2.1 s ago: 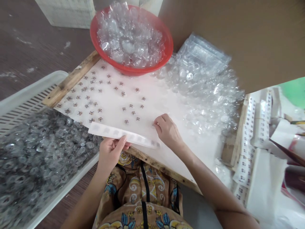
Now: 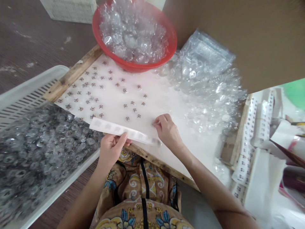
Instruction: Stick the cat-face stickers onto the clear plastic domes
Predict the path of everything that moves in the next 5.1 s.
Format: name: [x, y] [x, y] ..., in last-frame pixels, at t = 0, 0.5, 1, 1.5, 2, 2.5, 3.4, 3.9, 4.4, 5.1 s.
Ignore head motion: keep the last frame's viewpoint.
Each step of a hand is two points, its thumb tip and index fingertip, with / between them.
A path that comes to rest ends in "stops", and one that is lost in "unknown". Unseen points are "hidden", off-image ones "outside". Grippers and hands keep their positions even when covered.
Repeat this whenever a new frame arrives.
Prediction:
white sticker backing strip: [125, 132] [129, 137] [128, 180] [115, 132] [114, 128] [117, 123] [118, 123] [119, 126] stops
cat-face sticker: hidden hidden hidden [157, 136] [158, 130] [178, 121] [161, 126] stops
cat-face sticker: hidden hidden hidden [162, 135] [164, 126] [167, 125] [167, 127] [173, 128] [182, 110] [177, 127]
cat-face sticker: hidden hidden hidden [144, 134] [146, 128] [149, 126] [149, 127] stops
cat-face sticker: hidden hidden hidden [134, 133] [137, 128] [140, 126] stops
cat-face sticker: hidden hidden hidden [122, 132] [125, 128] [128, 125] [129, 125] stops
cat-face sticker: hidden hidden hidden [111, 131] [114, 128] [118, 123] [119, 123] [121, 126] [121, 122] [121, 123]
cat-face sticker: hidden hidden hidden [98, 130] [102, 127] [107, 122] [108, 121] [109, 125] [110, 120] [110, 121]
cat-face sticker: hidden hidden hidden [83, 129] [87, 125] [94, 119] [95, 118] [96, 124] [98, 117] [98, 118]
cat-face sticker: hidden hidden hidden [67, 127] [71, 124] [80, 116] [81, 115] [81, 121] [84, 113] [85, 115]
left hand: [128, 134]/[129, 137] [131, 138]/[131, 143] [134, 159]/[130, 165] [146, 134]/[145, 134] [147, 130]/[145, 127] [149, 128]/[148, 128] [149, 130]/[148, 129] [152, 130]/[150, 131] [152, 129]/[151, 133] [153, 130]/[151, 134]
right hand: [157, 124]/[156, 125] [122, 118]/[120, 116] [137, 133]/[134, 138] [153, 138]/[150, 134] [164, 128]/[161, 130] [180, 121]/[182, 124] [165, 125]/[163, 122] [161, 131]/[156, 133] [175, 112]/[176, 114] [172, 122]/[170, 121]

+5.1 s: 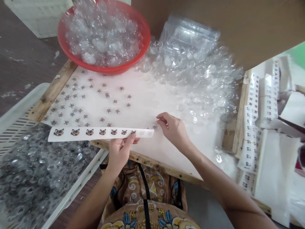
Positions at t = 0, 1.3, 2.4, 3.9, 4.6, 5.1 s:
white sticker backing strip: [102, 133] [111, 129] [118, 129] [125, 129] stops
cat-face sticker: [133, 132] [151, 114] [150, 124] stops
cat-face sticker: [124, 132] [131, 132] [154, 107] [159, 112] stops
cat-face sticker: [114, 132] [121, 130] [127, 130] [134, 132] [148, 100] [147, 107]
cat-face sticker: [102, 132] [111, 129] [118, 128] [127, 129] stops
cat-face sticker: [90, 132] [100, 127] [108, 126] [118, 127] stops
cat-face sticker: [75, 132] [87, 125] [96, 123] [107, 124] stops
cat-face sticker: [59, 132] [73, 122] [83, 120] [96, 120] stops
left hand: [136, 133]/[138, 137] [129, 133]/[133, 136] [124, 133]/[131, 131] [125, 134]/[130, 130] [126, 134]/[130, 138] [127, 133]/[132, 133]
right hand: [160, 120]/[158, 119] [153, 114]/[153, 114] [155, 108]/[157, 110] [135, 132]/[133, 132] [150, 101]/[151, 102] [150, 109]/[149, 107]

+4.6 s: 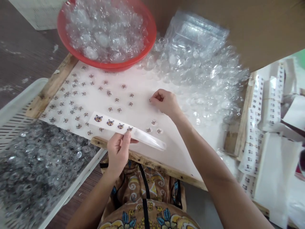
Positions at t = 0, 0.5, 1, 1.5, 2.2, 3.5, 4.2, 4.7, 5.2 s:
white sticker backing strip: [129, 130] [128, 130] [130, 131] [133, 132] [135, 135] [133, 134] [132, 132] [132, 143] [133, 148]
cat-face sticker: [151, 100] [150, 108] [150, 121] [150, 121] [150, 121] [150, 121] [150, 121] [150, 121] hidden
cat-face sticker: [130, 129] [130, 130] [131, 131] [132, 130] [155, 93] [150, 108] [150, 108] [150, 108] hidden
cat-face sticker: [121, 126] [121, 126] [123, 127] [124, 127] [125, 128] [155, 83] [154, 83] hidden hidden
cat-face sticker: [110, 122] [111, 123] [114, 121] [115, 122] [116, 122] [119, 123] [120, 123] [111, 129] [111, 132]
cat-face sticker: [98, 118] [98, 119] [103, 116] [104, 116] [106, 116] [109, 117] [110, 117] [101, 123] [100, 125]
left hand: [128, 134]/[132, 139] [130, 134]/[134, 133] [131, 134]/[131, 124] [125, 132]/[130, 131] [126, 134]/[131, 128] [135, 137]/[135, 135] [135, 136]/[135, 134] [130, 143]/[131, 138] [130, 146]/[131, 139]
right hand: [153, 100]/[154, 101] [153, 109]/[152, 107] [155, 114]/[150, 115] [138, 128]/[139, 131] [157, 93]/[160, 94] [156, 80]/[158, 82] [156, 84]/[156, 83] [154, 108]/[153, 101] [119, 124]/[124, 94]

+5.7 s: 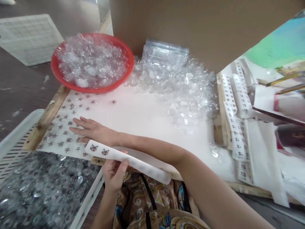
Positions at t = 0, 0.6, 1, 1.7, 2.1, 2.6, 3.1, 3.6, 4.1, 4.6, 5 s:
white sticker backing strip: [129, 161] [132, 157] [133, 156] stops
cat-face sticker: [105, 152] [109, 147] [109, 146] [110, 146] [111, 146] stops
cat-face sticker: [94, 148] [98, 143] [98, 143] [99, 142] [101, 142] [100, 143] [100, 143] [99, 141] [100, 142] stops
left hand: [126, 161]/[124, 154] [129, 157]/[126, 151] [130, 155]/[128, 149] [130, 154]/[128, 149] [131, 154]/[130, 150] [131, 155]/[129, 151] [131, 155]/[129, 149] [131, 155]/[128, 149] [131, 155]/[129, 149] [131, 155]/[128, 147] [133, 155]/[130, 149]
right hand: [79, 141]/[69, 130] [163, 120]/[168, 105] [163, 118]/[159, 111] [135, 108]/[127, 106] [147, 115]/[143, 114] [158, 129]/[156, 128] [162, 130]/[161, 124] [164, 136]/[162, 133] [172, 131]/[169, 131] [165, 127]/[162, 123] [157, 120]/[152, 117]

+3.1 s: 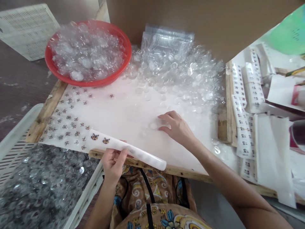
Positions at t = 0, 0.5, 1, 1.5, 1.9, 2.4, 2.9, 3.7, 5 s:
cat-face sticker: [106, 141] [105, 139] [107, 139] [106, 138] [107, 139] [109, 141] [109, 140] [109, 140] [111, 136]
cat-face sticker: [95, 137] [94, 136] [95, 137] [95, 135] [96, 136] [97, 137] [97, 136] [97, 137] [101, 131]
right hand: [161, 125]/[159, 119] [163, 130]/[160, 128] [171, 125]/[168, 126] [164, 122]/[161, 117] [155, 114]/[151, 111] [141, 114]/[140, 116] [142, 107]/[141, 104] [128, 122]/[126, 118] [111, 132]/[114, 136]

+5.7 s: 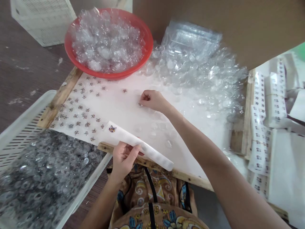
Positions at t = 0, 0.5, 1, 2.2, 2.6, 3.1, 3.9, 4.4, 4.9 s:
white sticker backing strip: [140, 144] [141, 146] [140, 148] [139, 142] [139, 142] [139, 142] [139, 142] [135, 139] [135, 139]
cat-face sticker: [140, 104] [127, 105] hidden [129, 106] stops
cat-face sticker: [112, 128] [114, 128] [112, 125] [138, 90] [137, 93] [135, 92] [135, 89] hidden hidden
left hand: [139, 146]/[140, 143] [140, 146]/[140, 144] [140, 143]/[138, 144] [139, 142]/[139, 142] [139, 142]/[140, 143] [139, 143]/[139, 143] [139, 143]/[139, 143] [139, 141]/[136, 141] [138, 143]/[135, 137]
right hand: [142, 104]/[143, 103] [128, 105]/[126, 104] [113, 124]/[116, 127] [140, 89]/[141, 90] [138, 93]/[139, 93] [137, 92]/[134, 93] [136, 91]/[134, 91] [134, 89]/[134, 84] [127, 118]/[125, 96]

